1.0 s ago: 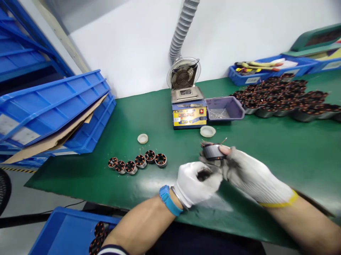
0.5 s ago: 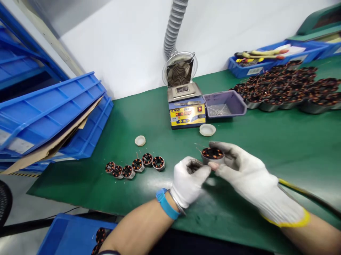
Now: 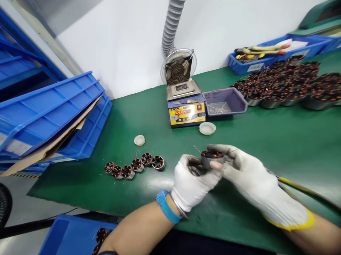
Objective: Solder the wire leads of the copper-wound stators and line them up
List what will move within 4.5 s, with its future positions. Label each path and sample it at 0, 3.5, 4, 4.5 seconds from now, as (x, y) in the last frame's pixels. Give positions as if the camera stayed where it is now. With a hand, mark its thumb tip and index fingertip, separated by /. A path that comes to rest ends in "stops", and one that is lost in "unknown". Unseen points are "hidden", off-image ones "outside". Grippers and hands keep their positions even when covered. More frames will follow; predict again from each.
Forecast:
copper-wound stator: (212, 159) (191, 252) outside outside
yellow-handled cutting pliers: (294, 188) hidden hidden outside
left hand: (224, 168)/(202, 165) outside/(195, 237) outside outside

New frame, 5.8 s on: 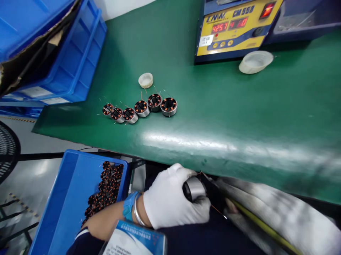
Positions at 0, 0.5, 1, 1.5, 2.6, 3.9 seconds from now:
copper-wound stator: (194, 189) (186, 195) (182, 185) (181, 183) (183, 185) (174, 181)
yellow-handled cutting pliers: (242, 209) (242, 205) (238, 203) (236, 201) (232, 198) (230, 200)
left hand: (202, 198)/(203, 185) (192, 201)/(197, 186) (192, 192)/(196, 182) (191, 191)/(195, 187) (189, 177)/(189, 179) (184, 186)/(190, 181)
right hand: (234, 205)/(217, 186) (232, 202)/(218, 183) (231, 200)/(219, 185) (225, 200)/(211, 182) (219, 199)/(209, 178) (218, 197)/(207, 182)

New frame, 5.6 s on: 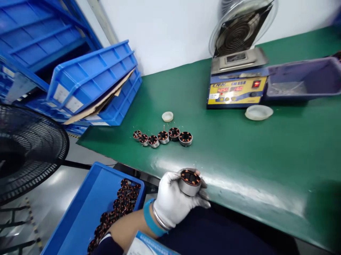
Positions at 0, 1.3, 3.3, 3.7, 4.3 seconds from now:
copper-wound stator: (190, 182) (287, 98) (270, 67) (203, 135) (198, 137)
left hand: (181, 174)/(196, 175) (256, 150)/(246, 129) (264, 160)/(260, 138) (222, 162)/(215, 155) (195, 150)/(178, 134)

